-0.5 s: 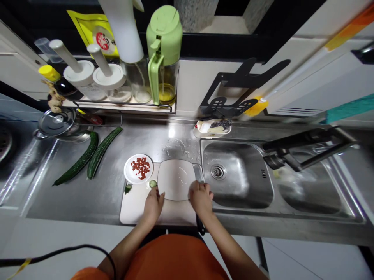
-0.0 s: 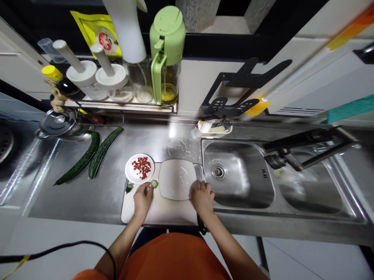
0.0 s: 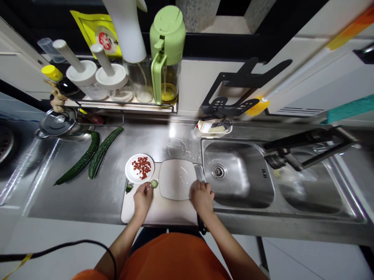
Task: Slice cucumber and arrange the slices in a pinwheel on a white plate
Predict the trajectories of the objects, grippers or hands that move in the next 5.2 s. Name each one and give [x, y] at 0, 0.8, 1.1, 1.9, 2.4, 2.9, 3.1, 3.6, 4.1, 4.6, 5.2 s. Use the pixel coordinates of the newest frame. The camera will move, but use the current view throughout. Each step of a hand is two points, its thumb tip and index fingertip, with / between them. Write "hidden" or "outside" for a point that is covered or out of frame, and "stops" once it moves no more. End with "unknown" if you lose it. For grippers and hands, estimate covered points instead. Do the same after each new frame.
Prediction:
thin cucumber slice: [154, 184] [154, 184] [166, 185] [174, 186] [177, 177] [179, 166] stops
left hand: [150, 187]/[151, 185] [153, 187]/[153, 186] [164, 187]/[163, 188] [174, 182]/[175, 184] [176, 175]/[176, 173] [176, 163]/[178, 164] [177, 161]/[177, 162] [177, 160]/[176, 160] [174, 170]/[179, 163] [171, 173]/[178, 165] [171, 173]/[178, 165]
right hand: [195, 189]/[196, 184] [194, 189]/[196, 179] [177, 188]/[174, 182] [178, 187]/[175, 187] [181, 181]/[179, 182] [183, 169]/[181, 168] [183, 168]/[179, 167] [181, 168]/[179, 168] [180, 174]/[177, 169] [179, 177]/[177, 169] [180, 177]/[177, 170]

